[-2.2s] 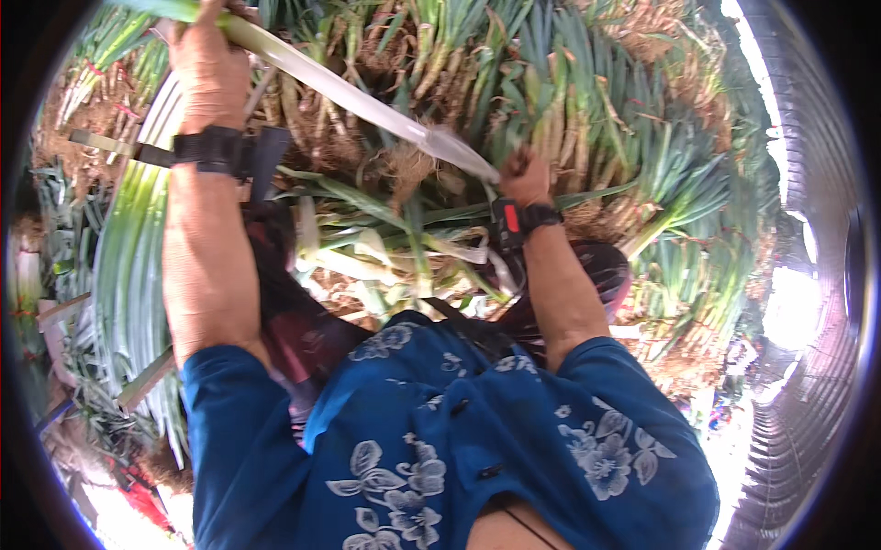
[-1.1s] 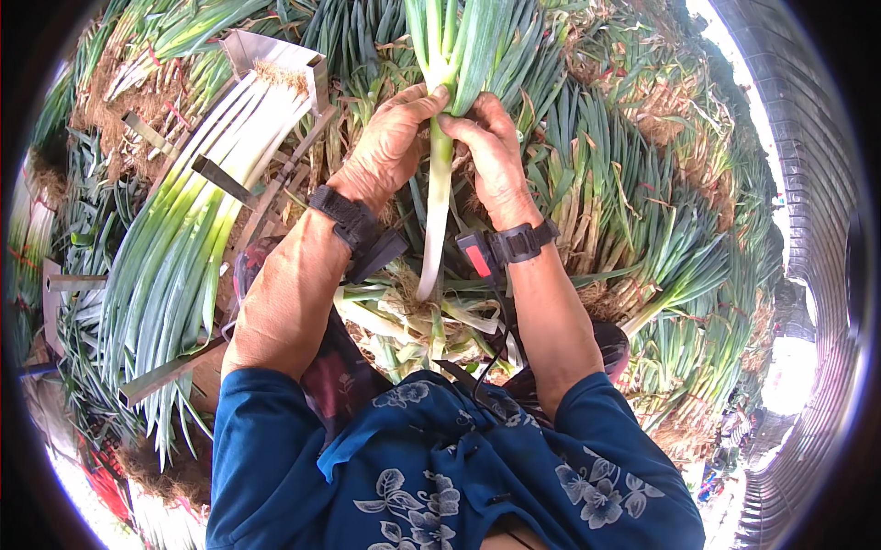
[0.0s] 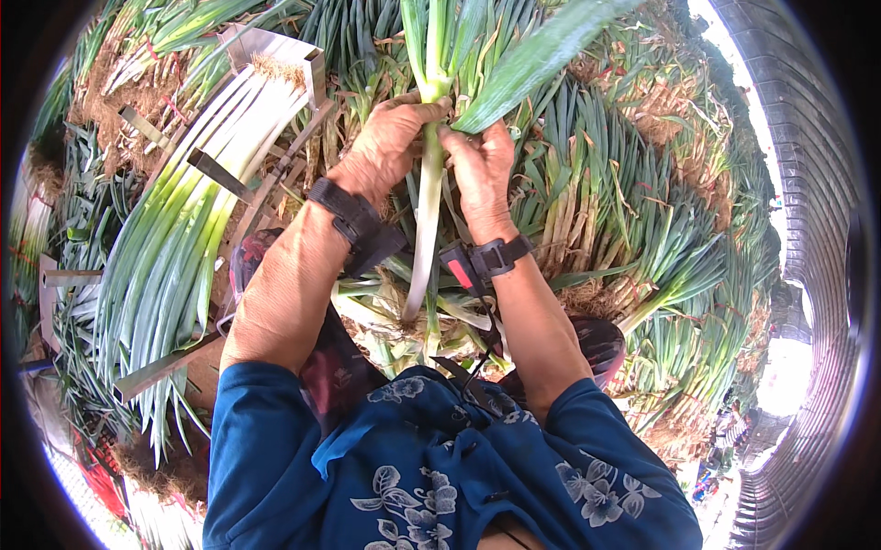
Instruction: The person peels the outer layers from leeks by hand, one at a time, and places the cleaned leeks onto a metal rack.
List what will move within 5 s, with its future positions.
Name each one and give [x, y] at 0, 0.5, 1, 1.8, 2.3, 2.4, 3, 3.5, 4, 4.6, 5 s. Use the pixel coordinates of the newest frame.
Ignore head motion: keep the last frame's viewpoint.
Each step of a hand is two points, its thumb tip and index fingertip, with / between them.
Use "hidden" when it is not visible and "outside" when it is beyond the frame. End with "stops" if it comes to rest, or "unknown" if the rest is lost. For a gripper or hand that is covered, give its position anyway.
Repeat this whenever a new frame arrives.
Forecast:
leek with long white stalk: [434, 148] [444, 156] [427, 170] [302, 108] [261, 110] [258, 113] [347, 118] [413, 131] [418, 128] [457, 115] [502, 117]
outer leek leaf with white sheath: [502, 94] [527, 121] [527, 177] [577, 229] [524, 289] [477, 261] [451, 206] [451, 206] hidden hidden hidden
left hand: [445, 96]/[448, 94] [457, 100]/[461, 97] [445, 99]/[446, 99] [251, 43]/[247, 53] [203, 50]/[212, 59] [221, 42]/[228, 52] [322, 26]/[322, 40] [438, 163]/[436, 171] [448, 176]/[447, 184] [451, 173]/[447, 177] [465, 178]/[452, 169]
right hand: [446, 129]/[457, 109] [471, 140]/[479, 129] [466, 184]/[486, 169] [607, 229]/[604, 220] [547, 272]/[545, 269] [509, 257]/[510, 243] [467, 302]/[456, 297] [433, 230]/[430, 240] [480, 196]/[470, 191] [464, 213]/[449, 204] [500, 237]/[488, 236]

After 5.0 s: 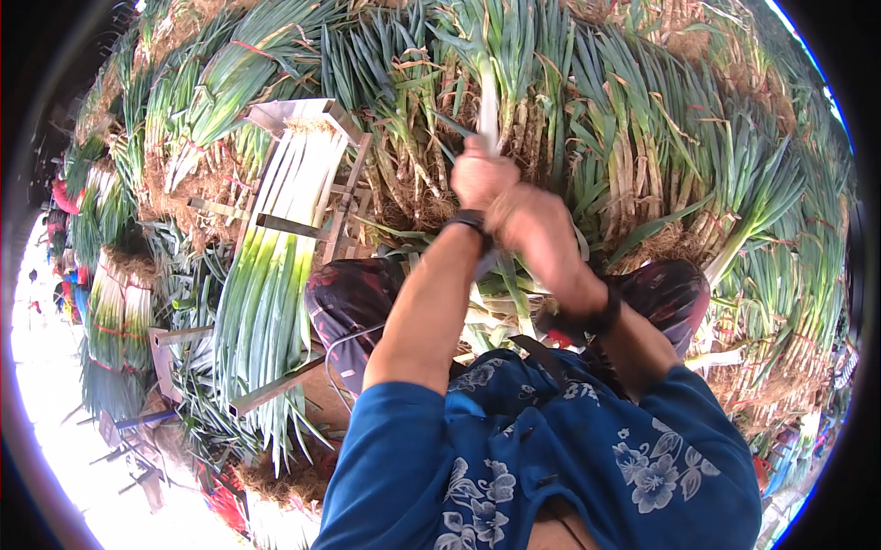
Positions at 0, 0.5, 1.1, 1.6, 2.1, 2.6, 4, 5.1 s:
leek with long white stalk: [489, 96] [428, 115] [528, 160] [454, 170] [208, 252] [277, 269] [288, 251] [295, 256]
left hand: [494, 163]/[481, 159] [420, 143]/[430, 156] [587, 262]/[583, 284] [436, 185]/[440, 147] [212, 268]/[202, 255] [276, 265]/[278, 255] [304, 267]/[294, 255] [301, 273]/[294, 255]
right hand: [513, 210]/[503, 212] [517, 218]/[508, 198] [546, 167]/[541, 150] [658, 196]/[591, 128] [475, 227]/[464, 231] [499, 249]/[492, 250] [490, 267]/[483, 269] [488, 284]/[485, 288]

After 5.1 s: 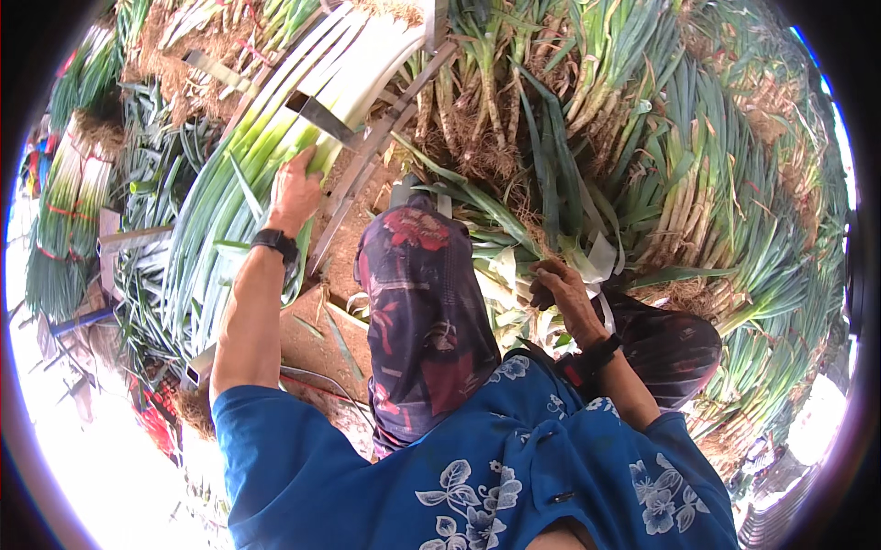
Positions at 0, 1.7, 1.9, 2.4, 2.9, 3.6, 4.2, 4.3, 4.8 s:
leek with long white stalk: [317, 148] [325, 166] [320, 167] [331, 158] [326, 168] [313, 165] [313, 160] [314, 160] [327, 160]
left hand: [318, 172]/[314, 147] [250, 234]/[254, 228] [214, 285]/[217, 290] [226, 383]/[233, 385] [249, 280]/[245, 290] [199, 260]/[214, 262] [173, 317]/[178, 313] [177, 342]/[183, 340] [183, 265]/[181, 252]
right hand: [542, 271]/[532, 270] [426, 52]/[406, 40] [422, 55]/[401, 41] [423, 57]/[403, 38] [422, 57]/[403, 37] [423, 55]/[396, 38] [425, 54]/[398, 38] [426, 56]/[397, 40] [420, 61]/[399, 42]

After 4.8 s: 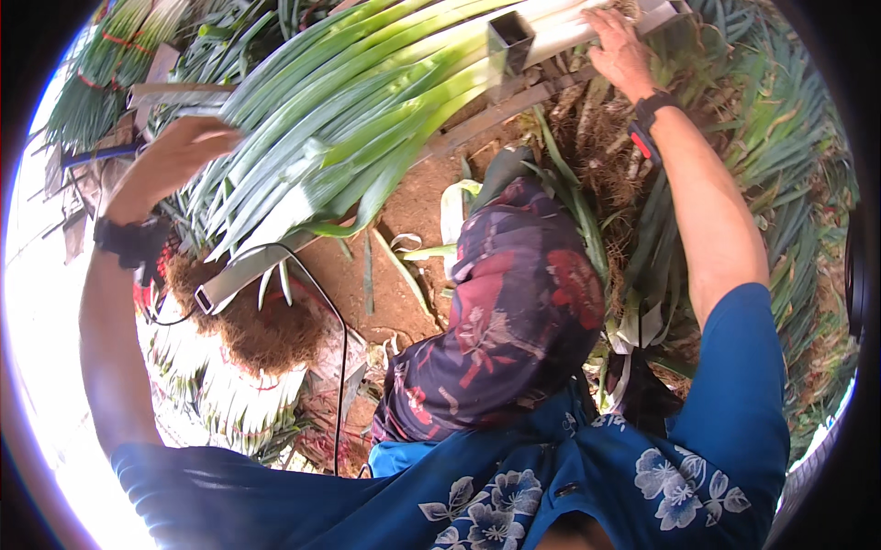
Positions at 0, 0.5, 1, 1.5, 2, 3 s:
leek with long white stalk: [452, 91] [427, 101] [443, 94] [433, 101] [433, 101] hidden
unpeeled leek with brown stalk: hidden hidden hidden [751, 213] [750, 230] [742, 191]
left hand: [229, 147]/[231, 129] [402, 129]/[401, 97] [404, 133]/[414, 96] [397, 128]/[404, 87] [391, 131]/[399, 93] [765, 322]/[743, 254]
right hand: [599, 46]/[588, 14] [579, 44]/[571, 7] [578, 49]/[578, 11] [568, 297]/[586, 273] [705, 235]/[701, 228] [704, 189]/[702, 189]

